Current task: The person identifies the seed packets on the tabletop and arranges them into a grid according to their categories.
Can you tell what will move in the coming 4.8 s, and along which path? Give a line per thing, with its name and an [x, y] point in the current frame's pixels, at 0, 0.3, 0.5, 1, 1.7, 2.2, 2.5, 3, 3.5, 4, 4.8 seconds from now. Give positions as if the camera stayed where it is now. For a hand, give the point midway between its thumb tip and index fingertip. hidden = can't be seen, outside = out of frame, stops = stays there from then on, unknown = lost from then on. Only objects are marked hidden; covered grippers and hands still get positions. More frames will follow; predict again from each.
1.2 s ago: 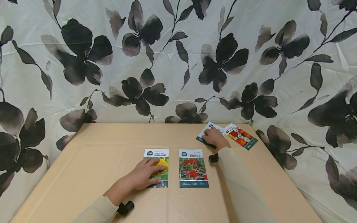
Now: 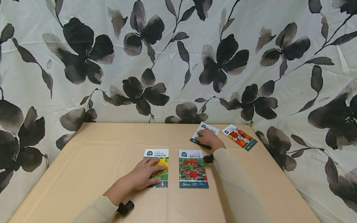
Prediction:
white seed packet with leafy greens picture: [204, 135] [202, 136] [200, 136] [197, 135] [193, 135] [190, 135] [188, 136] [185, 135] [180, 136] [176, 136] [168, 135]
right hand: [196, 137] [192, 137] [191, 138] [188, 138] [184, 138] [181, 138] [179, 139] [175, 139] [170, 139] [166, 140] [157, 140]

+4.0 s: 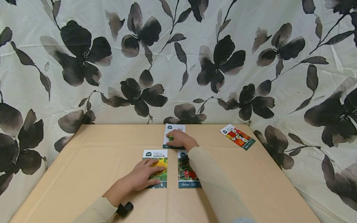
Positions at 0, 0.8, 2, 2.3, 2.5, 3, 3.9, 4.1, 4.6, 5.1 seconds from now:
white seed packet with leafy greens picture: [175, 136] [166, 136] [157, 137] stops
right hand: [165, 140] [156, 140] [148, 141] [147, 141] [147, 141] [147, 142] [151, 137] [154, 137] [162, 141] [171, 153]

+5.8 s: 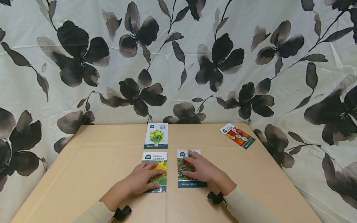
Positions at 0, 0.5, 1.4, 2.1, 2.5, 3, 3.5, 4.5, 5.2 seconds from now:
right hand: [182, 167] [182, 172] [181, 174] unknown

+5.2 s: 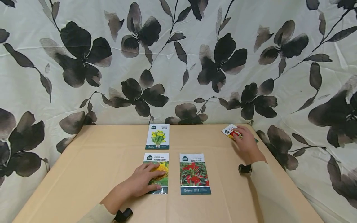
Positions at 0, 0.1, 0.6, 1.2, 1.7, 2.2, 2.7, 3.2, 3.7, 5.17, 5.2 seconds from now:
red and orange tomato seed packet: [240, 137] [240, 137] [239, 136] [238, 136] [238, 137] [237, 137] [236, 138] [234, 138] [233, 138] [230, 139] [230, 139]
right hand: [233, 133] [235, 132] [237, 134] [238, 134] [236, 136] [235, 136] [234, 137] [231, 137] [230, 138] [222, 139] [222, 139]

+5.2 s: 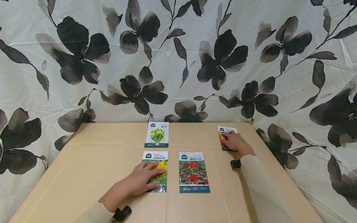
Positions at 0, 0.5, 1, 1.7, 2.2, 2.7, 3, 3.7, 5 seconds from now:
red and orange tomato seed packet: [230, 138] [228, 139] [224, 139] [220, 139] [216, 138] [212, 138] [209, 137] [204, 137] [197, 136]
right hand: [222, 137] [219, 138] [216, 139] [211, 138] [206, 137] [203, 137] [200, 136] [195, 136] [187, 136]

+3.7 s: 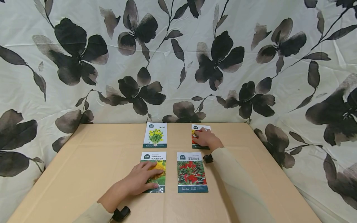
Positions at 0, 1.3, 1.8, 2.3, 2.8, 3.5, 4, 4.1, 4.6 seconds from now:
red and orange tomato seed packet: [202, 137] [195, 136] [195, 136] [192, 137] [189, 137] [186, 136] stops
right hand: [193, 136] [186, 136] [185, 136] [182, 136] [179, 136] [176, 136] stops

